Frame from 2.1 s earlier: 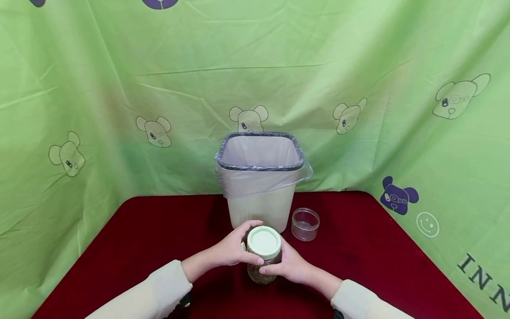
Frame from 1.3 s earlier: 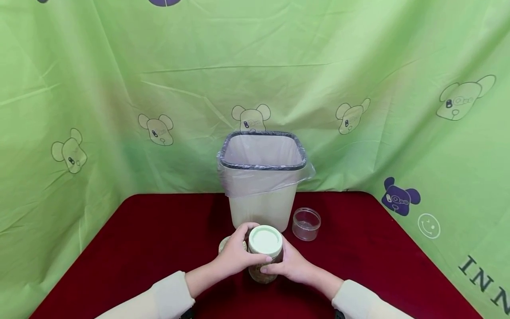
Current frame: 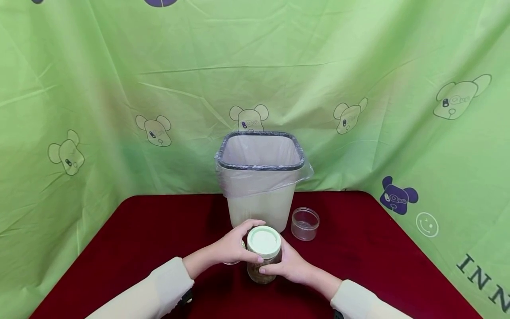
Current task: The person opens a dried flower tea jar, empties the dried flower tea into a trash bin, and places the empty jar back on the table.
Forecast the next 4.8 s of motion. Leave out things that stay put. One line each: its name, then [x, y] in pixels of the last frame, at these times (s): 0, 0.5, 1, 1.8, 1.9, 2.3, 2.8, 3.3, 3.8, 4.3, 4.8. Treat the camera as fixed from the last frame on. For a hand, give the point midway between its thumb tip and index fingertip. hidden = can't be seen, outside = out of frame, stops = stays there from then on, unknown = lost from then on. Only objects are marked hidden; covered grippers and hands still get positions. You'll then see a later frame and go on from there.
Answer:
light green jar lid: [264, 240] [264, 241] [263, 238] [252, 229] [250, 229] [238, 225] [218, 219] [212, 224] [213, 225] stops
left hand: [269, 243] [270, 243] [270, 240] [257, 231] [255, 231] [243, 227] [224, 219] [217, 224] [216, 226] [218, 228] [217, 231]

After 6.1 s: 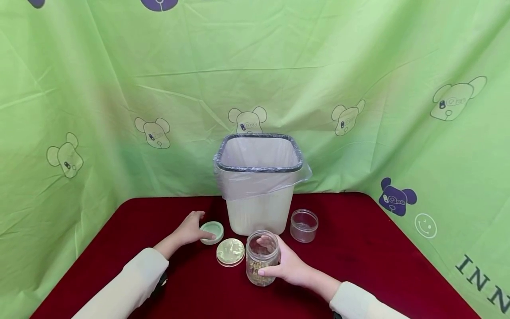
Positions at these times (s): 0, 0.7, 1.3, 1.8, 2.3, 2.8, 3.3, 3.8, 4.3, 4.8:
clear jar of dried flower tea: [262, 258] [262, 258] [262, 258] [262, 258] [262, 259] [261, 258] [262, 258] [262, 258] [264, 259] [273, 249]
left hand: [213, 225] [214, 193] [215, 165] [219, 148] [224, 144] [227, 147] stops
right hand: [265, 255] [265, 255] [265, 255] [265, 255] [265, 255] [265, 255] [265, 255] [265, 255] [267, 256] [276, 244]

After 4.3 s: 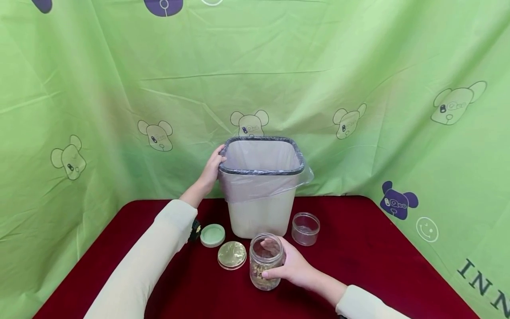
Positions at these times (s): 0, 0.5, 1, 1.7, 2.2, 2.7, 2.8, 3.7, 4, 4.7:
clear jar of dried flower tea: [266, 261] [275, 251] [301, 223] [332, 183] [330, 150] [320, 135] [317, 131] [304, 128] stops
right hand: [269, 258] [278, 247] [304, 219] [335, 174] [333, 142] [320, 126] [317, 125] [304, 129] stops

